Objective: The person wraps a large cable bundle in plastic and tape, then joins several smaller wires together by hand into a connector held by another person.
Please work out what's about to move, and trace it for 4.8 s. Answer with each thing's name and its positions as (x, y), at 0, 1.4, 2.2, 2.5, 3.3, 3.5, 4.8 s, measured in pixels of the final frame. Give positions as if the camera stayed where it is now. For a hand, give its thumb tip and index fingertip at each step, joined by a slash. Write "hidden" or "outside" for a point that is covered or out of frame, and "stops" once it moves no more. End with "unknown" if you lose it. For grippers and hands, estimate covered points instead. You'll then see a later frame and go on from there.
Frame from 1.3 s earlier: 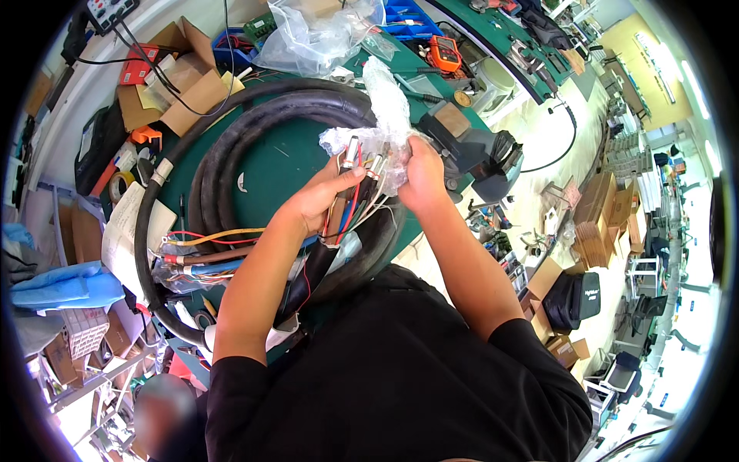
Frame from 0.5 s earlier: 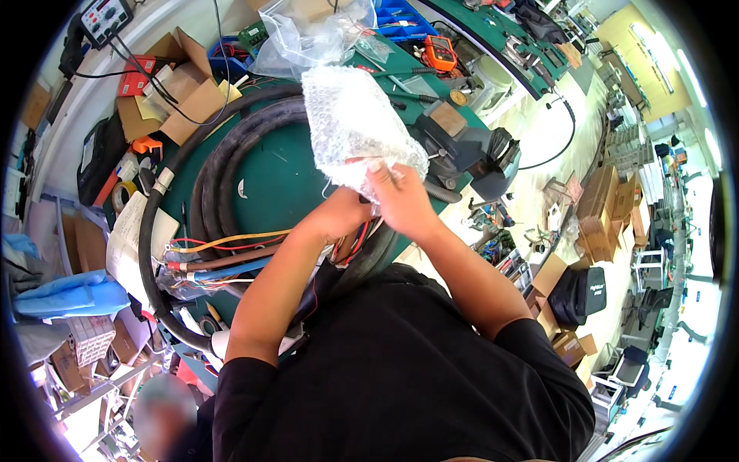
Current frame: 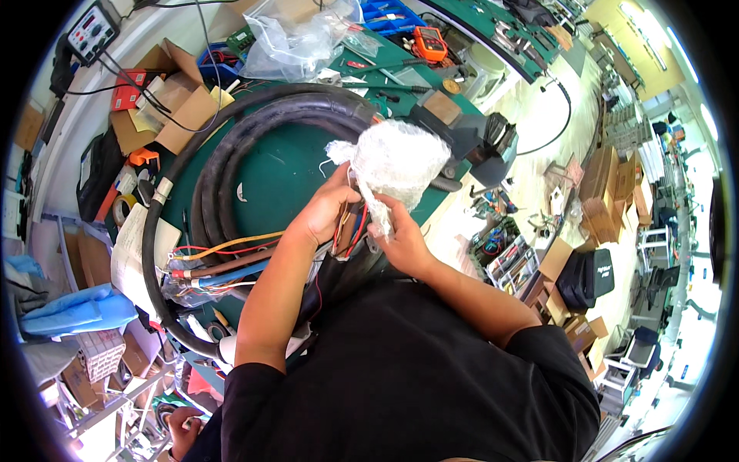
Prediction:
clear bubble wrap bag: (395, 162) (389, 156) (344, 154) (348, 158) (342, 217) (348, 216) (366, 231)
thick black cable with coloured wire ends: (351, 225) (347, 245) (337, 240) (325, 234) (325, 245) (333, 240) (366, 250)
left hand: (357, 197)/(369, 162) (307, 159)/(295, 154) (345, 275)/(312, 236) (333, 257)/(301, 225) (329, 269)/(306, 239) (322, 268)/(312, 261) (388, 178)/(378, 182)
right hand: (372, 226)/(375, 199) (345, 231)/(352, 220) (351, 210)/(352, 205) (354, 243)/(367, 238) (325, 320)/(341, 310) (373, 204)/(375, 215) (394, 190)/(398, 183)

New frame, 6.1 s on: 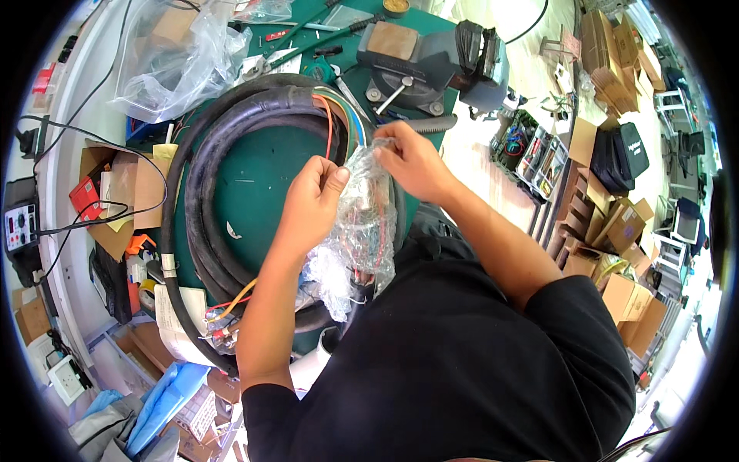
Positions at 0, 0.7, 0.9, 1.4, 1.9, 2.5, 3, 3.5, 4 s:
clear bubble wrap bag: (356, 231) (365, 244) (366, 242) (368, 241) (374, 250) (383, 242) (386, 244) (372, 249) (365, 262)
left hand: (348, 172)/(341, 183) (366, 233)/(345, 227) (378, 249)/(359, 232) (378, 261)/(368, 238) (380, 262)/(364, 239) (386, 267)/(370, 241) (384, 266)/(372, 241) (380, 260)/(357, 226) (348, 247)/(348, 245)
right hand: (386, 147)/(388, 137) (382, 239)/(394, 248) (384, 251)/(388, 263) (388, 210)/(390, 204) (398, 200)/(386, 194) (446, 222)/(438, 223) (441, 193)/(430, 194) (410, 255)/(400, 247) (393, 235)/(393, 226)

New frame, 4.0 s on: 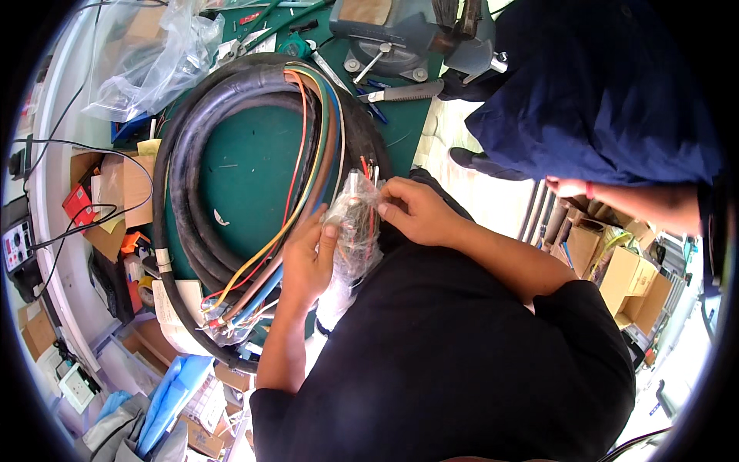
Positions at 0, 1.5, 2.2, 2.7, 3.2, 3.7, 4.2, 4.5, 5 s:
clear bubble wrap bag: (352, 240) (340, 265) (349, 242) (284, 283) (151, 367) (91, 350) (92, 357) (111, 335) (146, 327)
thick black cable with coloured wire ends: (357, 237) (352, 233) (358, 229) (300, 284) (166, 371) (129, 364) (120, 338) (126, 329) (177, 315)
white plastic connector housing with ring handle: (305, 356) (305, 356) (305, 356) (305, 356) (297, 425) (274, 408) (263, 393) (264, 397) (271, 381)
left hand: (333, 226)/(335, 224) (334, 190)/(343, 179) (366, 262)/(314, 207) (345, 322)/(256, 316) (260, 361)/(228, 364) (199, 382)/(178, 371) (183, 357)/(167, 349) (184, 354)/(159, 333) (177, 357)/(190, 345)
right hand: (381, 210)/(380, 200) (360, 218)/(353, 207) (350, 186)/(353, 187) (239, 200)/(255, 209) unknown

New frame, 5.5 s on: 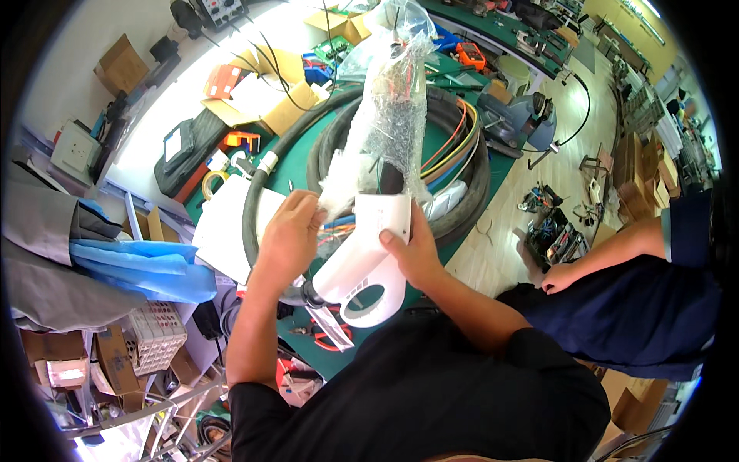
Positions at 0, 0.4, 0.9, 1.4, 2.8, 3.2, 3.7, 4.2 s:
clear bubble wrap bag: (381, 127) (383, 129) (397, 130) (396, 125) (401, 150) (404, 156) (413, 178) (423, 181)
thick black cable with coloured wire ends: (395, 133) (405, 139) (412, 140) (408, 139) (412, 154) (416, 159) (420, 174) (434, 164)
white plastic connector housing with ring handle: (369, 256) (378, 255) (383, 252) (384, 260) (389, 256) (389, 255) (394, 267) (388, 258)
left hand: (322, 211)/(315, 209) (289, 178)/(292, 189) (315, 177)/(304, 188) (380, 173)/(375, 173) (347, 247)/(328, 233) (403, 125)/(395, 136) (402, 160)/(387, 165) (413, 181)/(398, 180)
right hand: (380, 232)/(390, 199) (394, 230)/(399, 196) (401, 239)/(403, 198) (398, 241)/(402, 203) (403, 238)/(411, 201) (401, 239)/(404, 205) (409, 231)/(422, 213) (443, 245)/(444, 235)

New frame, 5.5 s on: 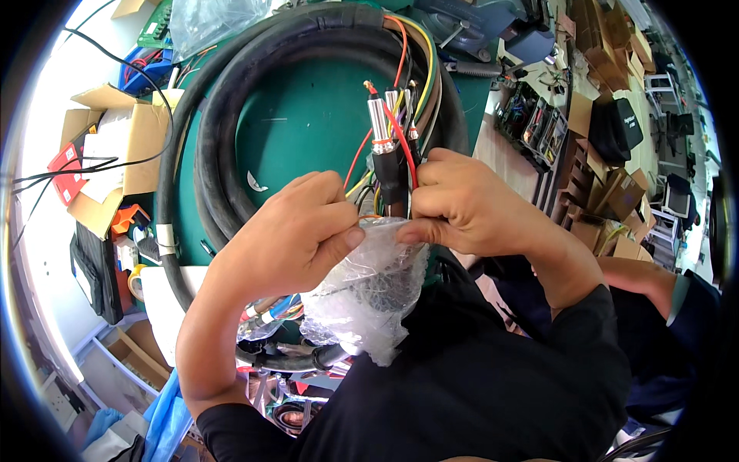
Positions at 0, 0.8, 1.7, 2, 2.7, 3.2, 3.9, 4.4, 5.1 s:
clear bubble wrap bag: (367, 283) (379, 272) (389, 270) (387, 277) (384, 288) (360, 310) (376, 308) (375, 314) (365, 337)
thick black cable with coloured wire ends: (395, 196) (396, 191) (399, 193) (398, 196) (392, 220) (362, 222) (386, 210) (393, 224) (360, 241)
white plastic connector housing with ring handle: hidden hidden (387, 312) (386, 307) (392, 324) (375, 342) (381, 334) (385, 341) (377, 350)
left hand: (360, 235)/(342, 233) (399, 284)/(343, 199) (375, 327)/(356, 294) (352, 334)/(347, 310) (379, 350)/(387, 343) (372, 365)/(340, 357) (375, 364)/(328, 342) (361, 364)/(326, 354) (317, 401)/(317, 388)
right hand: (404, 245)/(429, 220) (403, 252)/(404, 216) (414, 314)/(413, 264) (394, 314)/(402, 256) (395, 314)/(398, 267) (395, 342)/(388, 311) (428, 365)/(439, 357) (403, 375)/(385, 354) (403, 375)/(392, 350)

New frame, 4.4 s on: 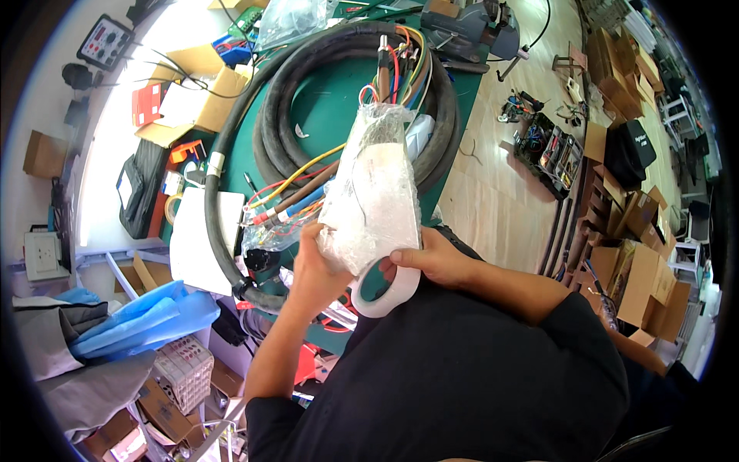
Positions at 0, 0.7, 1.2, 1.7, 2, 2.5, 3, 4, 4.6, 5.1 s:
clear bubble wrap bag: (372, 191) (360, 199) (371, 204) (376, 189) (372, 195) (369, 189) (366, 198) (353, 206) (369, 167) (389, 162)
thick black cable with coloured wire ends: (386, 106) (362, 103) (373, 108) (383, 107) (381, 109) (381, 121) (378, 110) (354, 107) (373, 74) (409, 64)
white plastic connector housing with ring handle: (379, 225) (370, 224) (377, 225) (381, 215) (380, 217) (381, 219) (378, 220) (370, 211) (379, 183) (391, 183)
left hand: (355, 266)/(325, 227) (302, 287)/(306, 256) (362, 257)/(361, 196) (363, 261)/(329, 219) (318, 255)/(308, 245) (317, 233)/(307, 218) (323, 262)/(308, 236) (340, 300)/(326, 283) (366, 236)/(328, 203) (370, 238)/(332, 209)
right hand: (392, 256)/(379, 247) (392, 253)/(385, 235) (395, 256)/(389, 235) (399, 234)/(393, 218) (400, 230)/(392, 218) (400, 231)/(394, 221) (401, 224)/(393, 217) (399, 206)/(387, 204) (409, 174)/(419, 193) (426, 232)/(430, 233)

